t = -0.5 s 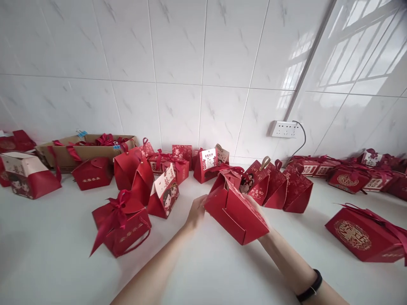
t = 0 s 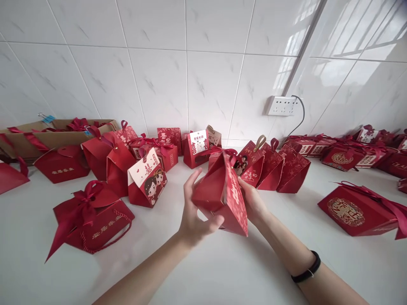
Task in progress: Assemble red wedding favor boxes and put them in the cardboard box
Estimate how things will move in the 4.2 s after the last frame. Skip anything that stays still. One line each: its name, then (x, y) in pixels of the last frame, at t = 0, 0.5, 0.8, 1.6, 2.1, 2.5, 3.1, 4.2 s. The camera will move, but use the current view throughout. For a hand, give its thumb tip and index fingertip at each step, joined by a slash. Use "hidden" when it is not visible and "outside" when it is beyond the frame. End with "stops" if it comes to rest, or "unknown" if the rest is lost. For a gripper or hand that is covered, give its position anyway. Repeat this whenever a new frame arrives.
red triangular floral favor box: (223, 193) (232, 205) (235, 201) (311, 175) stops
red window favor box with bride-and-groom card: (197, 147) (197, 147) (197, 147) (197, 147) (197, 147) (193, 152) (207, 205) (216, 211)
left hand: (224, 218)/(201, 172) (233, 236)/(224, 191) (233, 228)/(223, 188) (212, 200)/(217, 197) (214, 207)/(220, 202) (213, 206)/(218, 198) unknown
right hand: (234, 176)/(230, 181) (240, 173)/(240, 178) (249, 169)/(246, 173) (321, 163)/(320, 166) (219, 146)/(213, 144) (191, 143)/(189, 139) (237, 172)/(227, 171) (228, 184)/(230, 194)

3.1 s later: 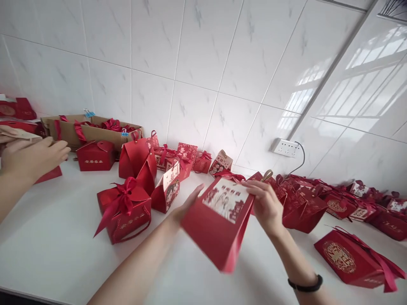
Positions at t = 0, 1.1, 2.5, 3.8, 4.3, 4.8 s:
red window favor box with bride-and-groom card: (219, 220) (228, 227) (227, 231) hidden (289, 262) (248, 211)
right hand: (253, 195)/(246, 193) (247, 203)/(245, 213) (239, 208)/(248, 218) unknown

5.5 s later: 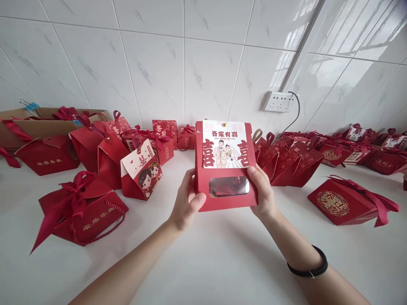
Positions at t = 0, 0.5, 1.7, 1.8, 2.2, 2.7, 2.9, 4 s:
red window favor box with bride-and-groom card: (225, 165) (227, 170) (218, 180) stops
left hand: (207, 191)/(208, 170) (204, 195)/(208, 171) (194, 180)/(206, 168) (195, 181)/(206, 168) (196, 181)/(207, 169) (197, 183)/(206, 168) stops
right hand: (247, 163)/(234, 157) (250, 167)/(238, 162) (241, 175)/(229, 165) stops

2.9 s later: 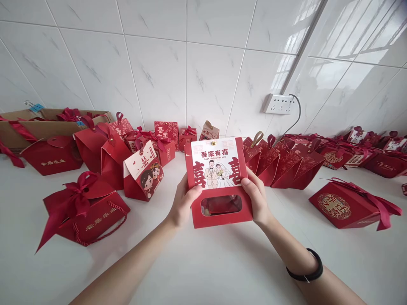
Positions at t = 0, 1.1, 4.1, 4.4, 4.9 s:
red window favor box with bride-and-groom card: (218, 181) (218, 181) (239, 196) stops
left hand: (202, 183)/(208, 170) (201, 183)/(209, 170) (203, 199)/(233, 195) (203, 198)/(233, 196) (204, 198)/(232, 190)

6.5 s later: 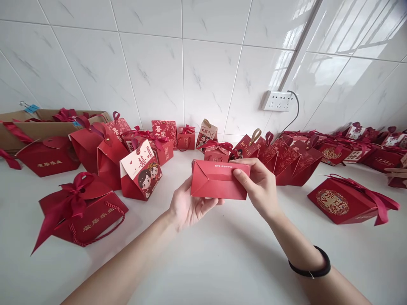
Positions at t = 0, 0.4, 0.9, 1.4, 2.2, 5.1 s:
left hand: (203, 174)/(218, 176) (201, 175)/(216, 181) (199, 180)/(221, 183) (202, 180)/(220, 185) (203, 178)/(222, 185) (193, 242)/(244, 244)
right hand: (235, 168)/(234, 165) (243, 168)/(234, 161) (233, 182)/(239, 170) (259, 163)/(241, 165) (249, 164)/(238, 163) unknown

